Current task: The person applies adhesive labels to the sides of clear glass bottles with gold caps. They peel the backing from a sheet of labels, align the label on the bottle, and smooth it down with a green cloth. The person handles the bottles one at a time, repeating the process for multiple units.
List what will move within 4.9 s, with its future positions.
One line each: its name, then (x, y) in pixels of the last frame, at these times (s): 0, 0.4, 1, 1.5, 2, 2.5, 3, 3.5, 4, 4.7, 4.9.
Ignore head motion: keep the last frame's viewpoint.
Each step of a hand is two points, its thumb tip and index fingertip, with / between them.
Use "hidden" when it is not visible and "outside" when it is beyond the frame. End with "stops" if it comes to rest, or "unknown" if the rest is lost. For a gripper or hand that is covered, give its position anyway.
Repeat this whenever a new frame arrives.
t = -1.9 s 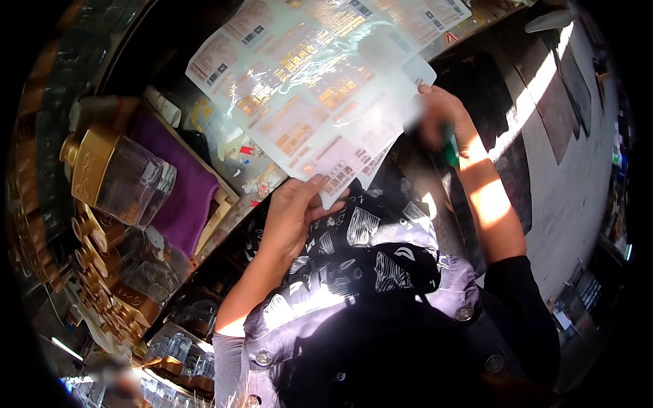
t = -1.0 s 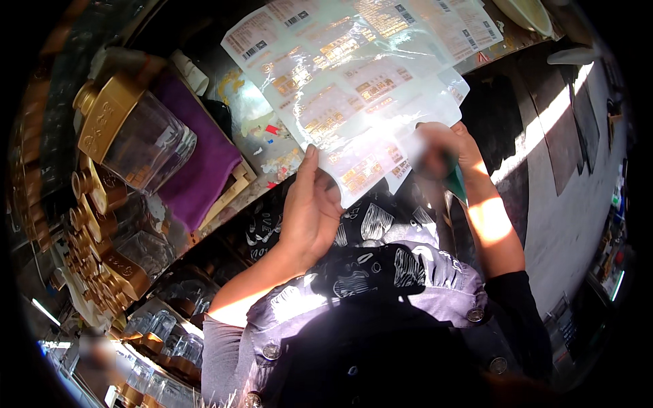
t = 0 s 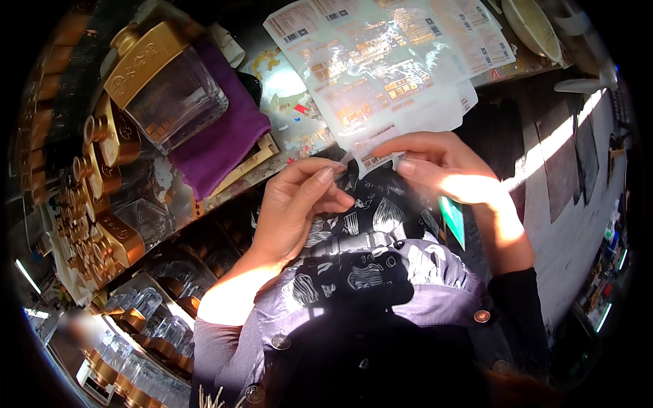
green squeegee: (452, 218) (381, 199) (390, 133) (424, 141) (493, 193) (495, 177) (497, 133) (480, 150) (481, 144) (473, 144) (472, 145)
clear glass bottle with gold top: hidden outside outside outside outside outside (555, 56) (538, 71) (475, 21) (332, 50) (325, 46)
thin label strip: (352, 159) (303, 157) (317, 65) (419, 97) (477, 128) (481, 123) (480, 114) (478, 104) (476, 95) (466, 87) (463, 88)
left hand: (324, 172)/(338, 170) (280, 166)/(293, 155) (130, 128)/(118, 112) (42, 135)/(38, 115) unknown
right hand: (398, 170)/(383, 167) (311, 153)/(314, 150) (330, 70)/(332, 68) (379, 77)/(377, 76) (482, 136)/(480, 130) (487, 130)/(485, 127) (521, 87)/(507, 75) (499, 93)/(481, 78) (488, 96)/(480, 95) (476, 93)/(469, 90) (474, 93)/(466, 90)

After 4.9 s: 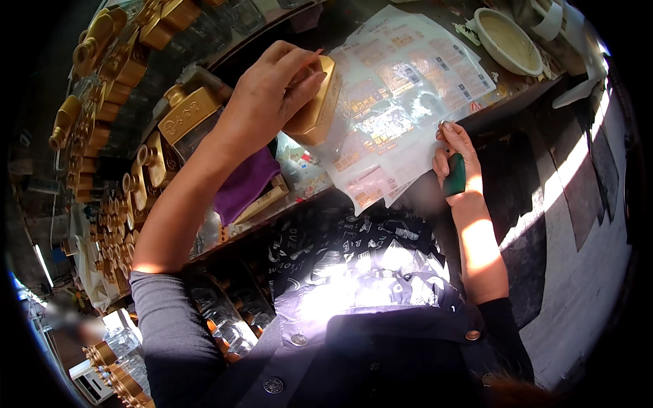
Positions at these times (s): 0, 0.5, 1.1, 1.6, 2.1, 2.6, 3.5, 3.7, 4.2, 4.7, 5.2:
green squeegee: (455, 175) (417, 186) (410, 204) (406, 208) (404, 211) (402, 214) (462, 172) (492, 162) (318, 66) (216, 73) outside
clear glass bottle with gold top: (314, 105) (340, 134) (339, 145) (336, 145) (336, 147) (335, 149) (360, 126) (377, 124) (353, 124) (353, 124) (387, 114)
thin label strip: (441, 124) hidden hidden hidden hidden hidden hidden hidden (234, 53) (169, 92) (236, 60)
left hand: (315, 76)/(311, 66) (287, 55)/(302, 57) (287, 57)/(307, 62) (280, 56)/(308, 43) (275, 55)/(311, 40) (265, 61)/(310, 39) (370, 89)/(378, 39) (406, 110)/(412, 78) (155, 104)/(158, 88) (159, 106)/(160, 88) (356, 138)/(350, 84)
right hand: (450, 126)/(445, 126) (382, 119)/(375, 122) (389, 147)/(368, 154) (386, 152)/(367, 149) (384, 155)/(366, 152) (376, 165)/(366, 152) (451, 121)/(449, 123) (469, 92)/(469, 93) (236, 58)/(250, 46) (171, 97)/(182, 92) outside

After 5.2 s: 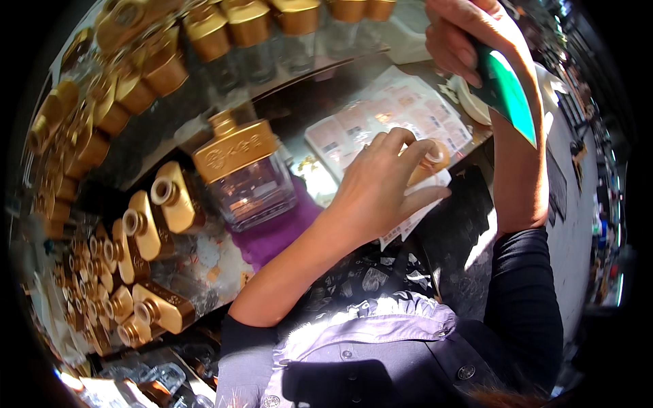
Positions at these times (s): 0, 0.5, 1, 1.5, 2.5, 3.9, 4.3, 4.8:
green squeegee: (506, 92) (549, 199) (521, 165) (453, 158) (312, 141) (306, 133) stops
clear glass bottle with gold top: (426, 168) (437, 113) (439, 76) (433, 77) stops
thin label strip: (324, 105) (425, 109) (489, 120) (381, 121) (223, 126) (229, 131) stops
left hand: (427, 188)/(424, 148) (465, 101)/(459, 82) (454, 62)/(458, 48) (381, 124)/(372, 94) (192, 128)/(201, 120) (216, 125)/(202, 115) stops
right hand: (432, 9)/(402, 7) (538, 151)/(532, 147) (501, 123)/(489, 124) (402, 116)/(389, 123) (240, 118)/(238, 121) (235, 122)/(254, 125) (238, 125)/(251, 125) (234, 123)/(244, 131)

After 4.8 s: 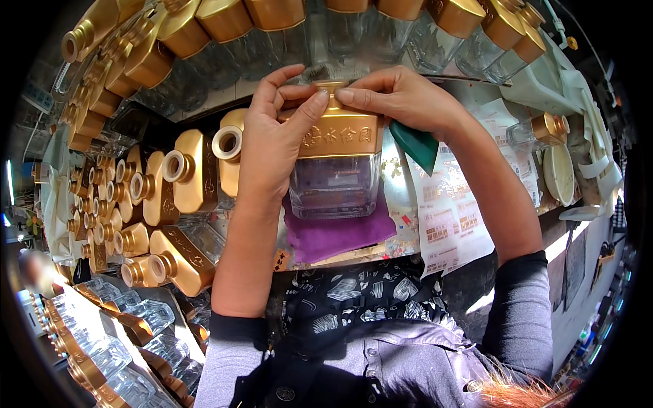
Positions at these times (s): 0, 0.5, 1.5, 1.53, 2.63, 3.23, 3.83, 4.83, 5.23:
green squeegee: (416, 145) (414, 148) (428, 171) (430, 172) (429, 147) (421, 155) (426, 127) (432, 201) (430, 185)
thin label strip: (333, 98) (331, 100) (329, 98) (329, 98) (332, 101) (336, 119) (331, 99) stops
left hand: (323, 95)/(303, 71) (324, 95)/(301, 69) (287, 92)/(292, 79) (290, 93)/(292, 79) (296, 93)/(296, 78) (326, 124)/(307, 83) (295, 90)/(303, 81) (313, 152)/(298, 72) (307, 149)/(280, 67)
right hand: (342, 97)/(344, 107) (341, 102)/(344, 106) (380, 96)/(356, 101) (381, 98)/(356, 101) (357, 98)/(354, 107) (350, 127)/(355, 121) (397, 67)/(383, 94) (389, 139)/(353, 104) (370, 134)/(349, 116)

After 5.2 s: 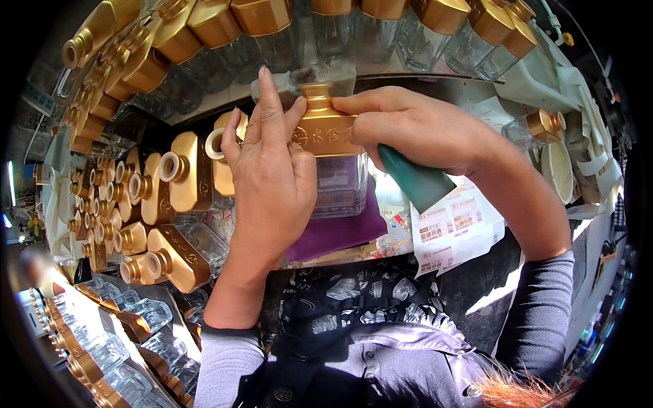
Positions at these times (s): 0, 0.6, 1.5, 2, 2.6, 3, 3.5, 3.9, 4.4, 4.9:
green squeegee: (416, 182) (380, 84) (518, 248) (597, 169) (591, 129) (581, 122) (594, 79) (562, 298) (491, 370) (485, 323)
small white cloth: hidden hidden hidden outside outside outside hidden (595, 245) (509, 349) (536, 260)
left hand: (295, 148)/(265, 70) (280, 121)/(256, 67) unknown
right hand: (354, 132)/(337, 116) (383, 56)/(365, 57) (527, 201)/(512, 232) (565, 145)/(551, 138) (559, 97)/(542, 112) (546, 86)/(530, 104) (559, 22)/(540, 5) (609, 221)/(610, 200) (514, 348)/(510, 341) (500, 285)/(501, 272)

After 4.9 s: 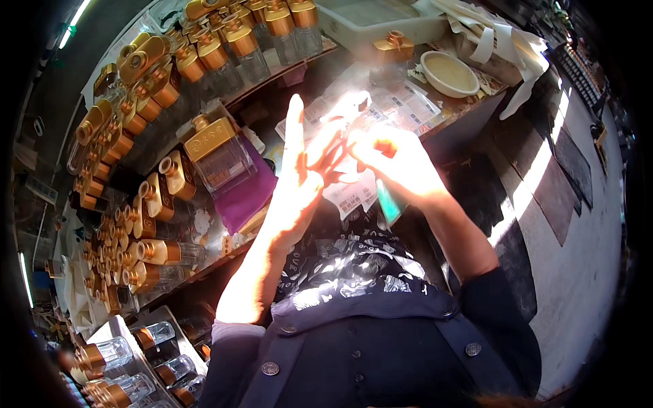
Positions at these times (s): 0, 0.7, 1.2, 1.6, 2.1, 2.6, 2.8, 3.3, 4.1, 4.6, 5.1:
green squeegee: (389, 202) (386, 177) (407, 185) (384, 188) (417, 201) (439, 210) (449, 217) (412, 206) (271, 137) (260, 130) hidden
small white cloth: (347, 110) (340, 139) (349, 151) (341, 115) (351, 112) (340, 92) (337, 86) (330, 73) (155, 146) (163, 135) (180, 135)
left hand: (324, 178)/(291, 105) (322, 138)/(305, 111) (352, 165)/(333, 122) (357, 155)/(306, 98) (281, 116)/(316, 89) (449, 60)/(455, 50) (447, 85)/(443, 79) (357, 92)/(364, 73) (179, 139)/(168, 121) (186, 135)/(185, 123) (190, 139)/(170, 121)
right hand: (358, 156)/(358, 150) (353, 132)/(346, 133) (361, 151)/(349, 151) (355, 145)/(362, 132) (367, 136)/(367, 100) (438, 172)/(435, 158) (449, 183)/(446, 171) (395, 167)/(387, 158) (232, 118)/(234, 125) (220, 125)/(226, 131) (220, 138)/(226, 131)

